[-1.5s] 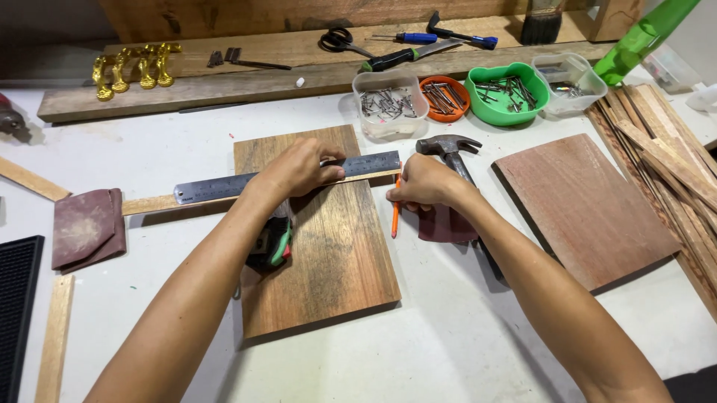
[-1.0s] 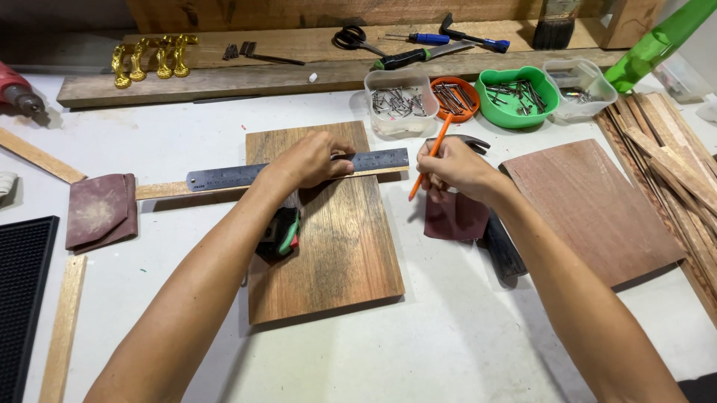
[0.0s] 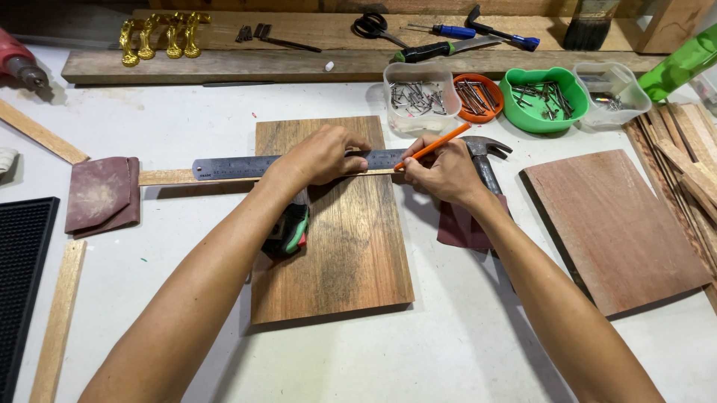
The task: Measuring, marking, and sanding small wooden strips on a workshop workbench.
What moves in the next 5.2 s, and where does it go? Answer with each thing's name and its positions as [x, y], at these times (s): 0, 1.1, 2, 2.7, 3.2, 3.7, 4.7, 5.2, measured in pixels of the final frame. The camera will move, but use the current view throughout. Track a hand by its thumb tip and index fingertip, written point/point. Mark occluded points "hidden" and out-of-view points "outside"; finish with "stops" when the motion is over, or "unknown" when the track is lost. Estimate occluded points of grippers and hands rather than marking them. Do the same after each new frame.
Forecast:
steel ruler: [303, 165] [307, 160] [311, 164] [355, 219] [376, 236] [374, 248] [380, 258] [379, 257]
orange pencil: [432, 146] [431, 152] [433, 196] stops
left hand: [368, 168]/[369, 154] [367, 162]/[372, 152] [370, 153]/[373, 148] [379, 166]/[371, 171] [378, 183]/[368, 183] [372, 197]/[356, 193] [333, 168]/[328, 169] [372, 228]/[349, 175]
right hand: [407, 161]/[408, 160] [414, 161]/[423, 183] [417, 167]/[430, 135] [393, 158]/[408, 114] [389, 179]/[384, 139] [381, 191]/[373, 163] [389, 171]/[381, 161] [387, 191]/[389, 171]

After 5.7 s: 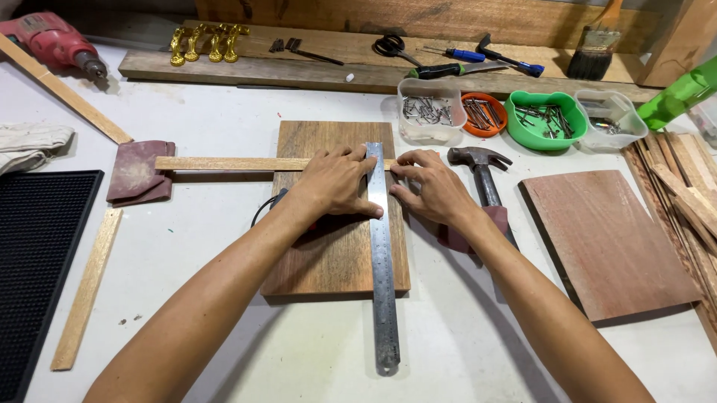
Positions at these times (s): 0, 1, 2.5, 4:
orange pencil: [436, 195] [436, 195] [436, 195] [429, 131]
thin wooden strip: [283, 165] [283, 163] [300, 153] [289, 160]
left hand: [382, 223]/[372, 158] [383, 222]/[370, 161] [440, 164]/[430, 154] [385, 206]/[379, 156]
right hand: [393, 190]/[394, 171] [392, 189]/[393, 169] [439, 194]/[446, 143] [405, 139]/[413, 134]

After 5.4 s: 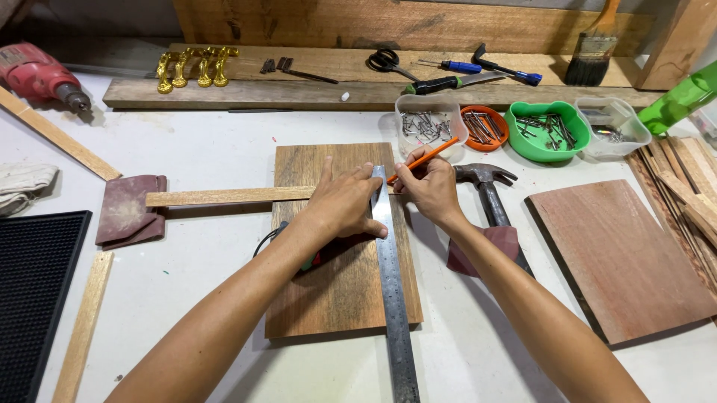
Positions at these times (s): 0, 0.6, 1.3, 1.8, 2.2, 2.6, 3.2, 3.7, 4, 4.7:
steel ruler: [390, 274] [389, 272] [389, 274] [391, 272] [390, 273] [387, 270] [386, 276] [387, 271] [395, 258] [574, 263]
orange pencil: [423, 160] [423, 160] [422, 161] [424, 156] [428, 163] [427, 205] [419, 213] stops
left hand: [386, 242]/[377, 183] [385, 239]/[377, 182] [384, 239]/[377, 184] [386, 240]/[378, 183] [385, 239]/[379, 189] [383, 240]/[377, 190] [381, 239]/[357, 211] [383, 223]/[371, 233] [390, 214]/[381, 199] [577, 227]/[562, 203]
right hand: [398, 165]/[405, 167] [397, 166]/[406, 169] [397, 170]/[406, 172] [397, 165]/[406, 165] [407, 169]/[411, 185] [414, 207]/[437, 227] [395, 225]/[397, 213] [394, 227]/[385, 213] [400, 225]/[397, 200] [575, 248]/[584, 201]

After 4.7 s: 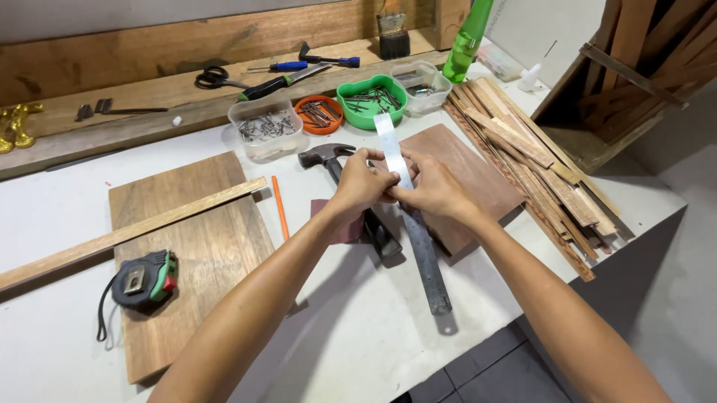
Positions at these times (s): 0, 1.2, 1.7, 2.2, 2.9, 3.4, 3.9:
thin wooden strip: [132, 232] [132, 232] [132, 232] [132, 232] [144, 231] [139, 217] [214, 223]
left hand: [398, 175]/[385, 159] [419, 179]/[409, 173] [376, 211]/[370, 201] [231, 246]/[224, 238] [125, 239]/[119, 237] [126, 218]/[126, 215] [191, 202]/[193, 187]
right hand: [395, 193]/[393, 152] [421, 189]/[415, 157] [390, 196]/[394, 177] [234, 241]/[223, 218] [163, 223]/[160, 212] [172, 209]/[155, 190] [196, 218]/[188, 167]

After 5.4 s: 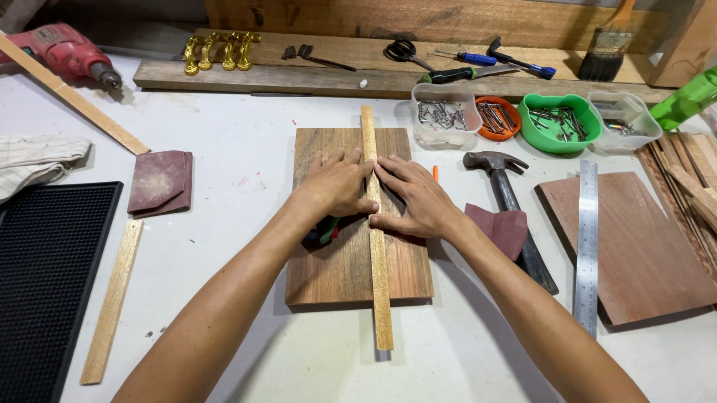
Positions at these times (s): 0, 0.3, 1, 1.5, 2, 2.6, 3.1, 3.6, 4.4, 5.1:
black and green tape measure: [319, 229] [319, 229] [321, 214] [252, 189] [222, 203] [229, 190] [231, 203] stops
left hand: [377, 214]/[371, 161] [375, 212]/[368, 165] [333, 239]/[314, 207] [273, 199]/[254, 177] [218, 200]/[229, 186] [243, 207]/[217, 183] [256, 206]/[235, 179] [411, 217]/[413, 180] [475, 248]/[486, 194] [485, 248]/[491, 199]
right hand: [372, 224]/[376, 165] [372, 222]/[376, 164] [339, 248]/[333, 199] [266, 223]/[255, 168] [226, 223]/[228, 195] [247, 216]/[241, 165] [272, 217]/[265, 172] [439, 232]/[444, 185] [504, 260]/[503, 195] [518, 252]/[512, 199]

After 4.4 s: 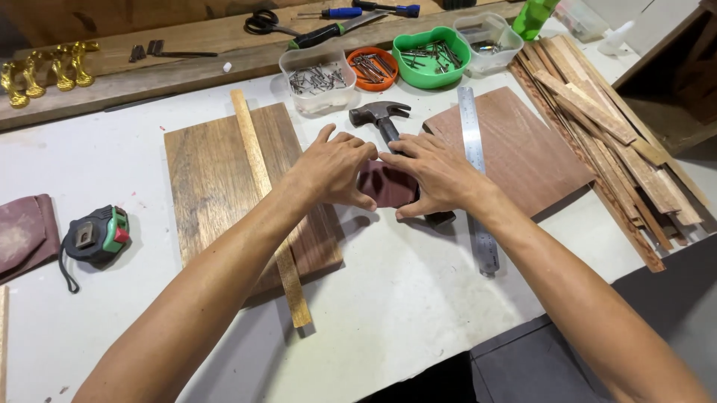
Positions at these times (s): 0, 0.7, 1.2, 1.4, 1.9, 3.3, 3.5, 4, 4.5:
small maroon sandpaper piece: [388, 184] [396, 181] [332, 157] [271, 168] [146, 200] outside [7, 265] [179, 212] [273, 254]
left hand: [370, 214]/[369, 157] [379, 211]/[376, 160] [314, 139]/[308, 134] [244, 150]/[248, 147] [175, 226]/[166, 191] outside outside [174, 190]/[155, 193] [279, 236]/[263, 221]
right hand: [400, 217]/[381, 154] [407, 206]/[386, 157] [350, 196]/[332, 133] [297, 205]/[265, 146] [176, 240]/[157, 191] outside/[21, 230] [12, 221]/[28, 222] [178, 170]/[184, 167] [281, 222]/[282, 217]

